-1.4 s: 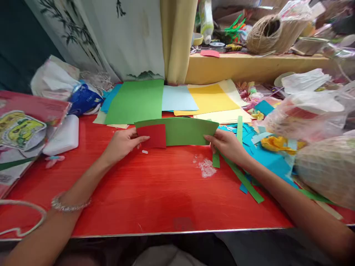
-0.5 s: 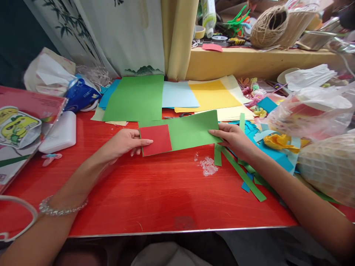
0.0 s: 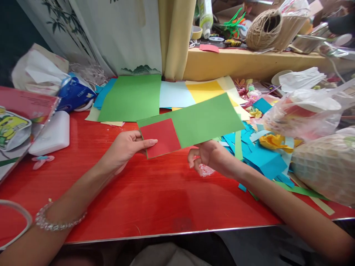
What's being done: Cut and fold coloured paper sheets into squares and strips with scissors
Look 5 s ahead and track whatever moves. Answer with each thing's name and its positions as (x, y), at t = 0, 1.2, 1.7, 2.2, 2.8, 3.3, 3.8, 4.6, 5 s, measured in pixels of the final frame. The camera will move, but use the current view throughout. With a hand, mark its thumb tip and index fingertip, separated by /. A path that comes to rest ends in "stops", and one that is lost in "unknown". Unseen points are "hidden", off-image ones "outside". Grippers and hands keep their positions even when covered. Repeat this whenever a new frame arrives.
red paper square: (161, 137) (170, 149) (170, 149) (169, 149) (136, 120) (130, 117) (136, 121) (151, 131) (151, 131)
long green paper stack: (191, 126) (205, 137) (205, 137) (211, 136) (159, 97) (152, 91) (157, 99) (180, 109) (180, 108)
black-handled scissors: hidden (178, 119) (178, 119) (178, 119) (178, 119) (172, 135) (175, 153) (176, 150) (174, 150)
left hand: (158, 141)/(156, 141) (168, 153)/(157, 159) (171, 154)/(171, 152) (172, 155)/(171, 157) (142, 127)/(141, 124) (136, 124)/(136, 121) (143, 127)/(142, 127) (156, 137)/(156, 137) (156, 137)/(155, 136)
right hand: (207, 151)/(189, 153) (180, 154)/(180, 168) (180, 154)/(179, 168) (180, 157)/(178, 170) (190, 124)/(184, 118) (184, 141)/(181, 133) (184, 160)/(177, 152) (182, 161)/(180, 159) (184, 160)/(180, 159)

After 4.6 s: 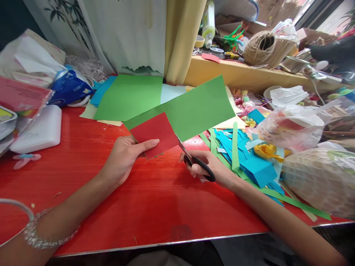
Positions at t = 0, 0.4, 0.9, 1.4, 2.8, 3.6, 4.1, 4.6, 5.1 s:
red paper square: (155, 134) (155, 134) (154, 134) (153, 134) (159, 141) (159, 141) (161, 145) stops
long green paper stack: (186, 115) (186, 113) (186, 112) (186, 112) (188, 123) (187, 125) (181, 130) stops
left hand: (160, 140)/(159, 141) (160, 141)/(159, 140) (159, 141)/(156, 144) (158, 140)/(154, 146) (163, 147)/(161, 152) (163, 147)/(159, 154) (166, 150)/(165, 152) (167, 153)/(166, 156) (167, 153)/(166, 156)
right hand: (187, 167)/(182, 164) (189, 166)/(182, 165) (185, 168)/(181, 164) (184, 167)/(181, 165) (178, 165)/(187, 175) (178, 165)/(187, 174) (178, 164)/(188, 176) (176, 163)/(187, 175) (179, 164)/(185, 174)

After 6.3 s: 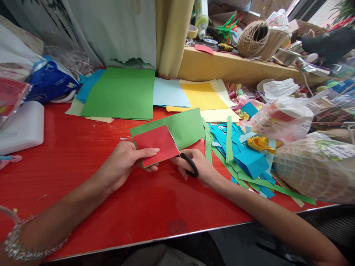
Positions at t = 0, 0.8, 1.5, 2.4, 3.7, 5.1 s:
red paper square: (156, 146) (147, 136) (158, 146) (161, 151) stops
long green paper stack: (179, 128) (173, 124) (181, 129) stops
black-handled scissors: (182, 156) (197, 146) (190, 155) (187, 152) (184, 153) (183, 153)
left hand: (162, 149)/(160, 156) (151, 142)/(144, 147) (162, 151)/(159, 159) (166, 155)/(166, 165) (167, 156)/(163, 169) (166, 155)/(164, 170)
right hand: (173, 159)/(185, 173) (194, 143)/(189, 168) (187, 149)/(175, 178) (178, 152)/(181, 170) (169, 155)/(181, 168) (169, 155)/(182, 168)

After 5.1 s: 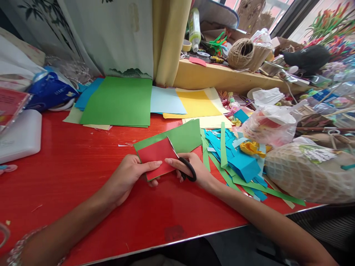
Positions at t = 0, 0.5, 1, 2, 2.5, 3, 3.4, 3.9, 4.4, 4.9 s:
red paper square: (157, 157) (158, 160) (158, 160) (160, 162) (160, 162) (159, 162) (157, 160) (156, 175) (160, 155) (141, 139)
long green paper stack: (179, 136) (179, 136) (180, 135) (180, 139) (179, 139) (177, 139) (153, 141) (165, 152) (175, 143) (157, 127)
black-handled scissors: (180, 159) (181, 157) (181, 156) (181, 157) (179, 155) (178, 155) (178, 153) (181, 153) (188, 149) (186, 157)
left hand: (164, 161)/(161, 176) (166, 165)/(163, 179) (164, 164)/(160, 179) (166, 167)/(159, 182) (165, 167)/(161, 181) (164, 166)/(159, 180) (161, 165)/(161, 171) (158, 175)/(161, 177) (166, 161)/(166, 166) (148, 145)/(145, 150)
right hand: (166, 161)/(179, 173) (167, 159)/(178, 171) (167, 160)/(181, 167) (165, 161)/(183, 166) (165, 160)/(180, 167) (165, 158)/(178, 168) (166, 154)/(179, 167) (168, 163)/(168, 152) (173, 154)/(175, 144) (176, 166)/(177, 165)

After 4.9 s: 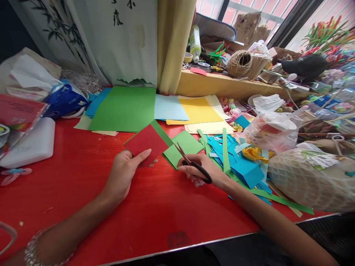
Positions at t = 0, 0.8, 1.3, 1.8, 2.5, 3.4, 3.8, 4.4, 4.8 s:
red paper square: (146, 144) (153, 148) (153, 149) (153, 148) (154, 151) (154, 152) (156, 153) stops
long green paper stack: (161, 133) (171, 137) (170, 138) (170, 137) (171, 139) (172, 140) (174, 143) stops
black-handled scissors: (189, 162) (188, 167) (187, 168) (187, 168) stops
left hand: (153, 150)/(151, 155) (157, 156)/(154, 168) (158, 155)/(159, 164) (159, 156)/(158, 164) (161, 158)/(158, 169) (160, 159)/(158, 167) (161, 160)/(159, 172) (160, 161)/(157, 175) (160, 161)/(156, 177)
right hand: (179, 170)/(180, 170) (176, 175)/(178, 175) (175, 175)/(179, 176) (177, 175)/(184, 178) (174, 175)/(180, 179) (173, 173)/(180, 178) (173, 172)/(185, 180) (172, 172)/(184, 180) (170, 174)/(182, 181)

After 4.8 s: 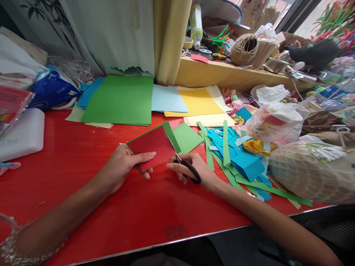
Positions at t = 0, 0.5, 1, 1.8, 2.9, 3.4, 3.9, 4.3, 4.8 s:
red paper square: (152, 148) (152, 148) (153, 148) (156, 151) (157, 154) (158, 156) (158, 156) (158, 158) (159, 160)
long green paper stack: (171, 137) (171, 137) (171, 137) (173, 138) (173, 141) (175, 142) (174, 142) (175, 143) (175, 145)
left hand: (156, 154)/(151, 170) (158, 156)/(153, 169) (159, 155)/(152, 171) (162, 158)/(153, 173) (163, 162)/(154, 179) (165, 164)/(153, 184) (165, 164)/(156, 181) (164, 166)/(155, 184) (165, 168)/(155, 186)
right hand: (167, 167)/(179, 174) (169, 167)/(183, 176) (167, 164)/(185, 176) (167, 161)/(180, 171) (167, 161)/(181, 173) (166, 162)/(180, 172) (167, 162)/(181, 171) (166, 163)/(182, 170) (165, 164)/(179, 166)

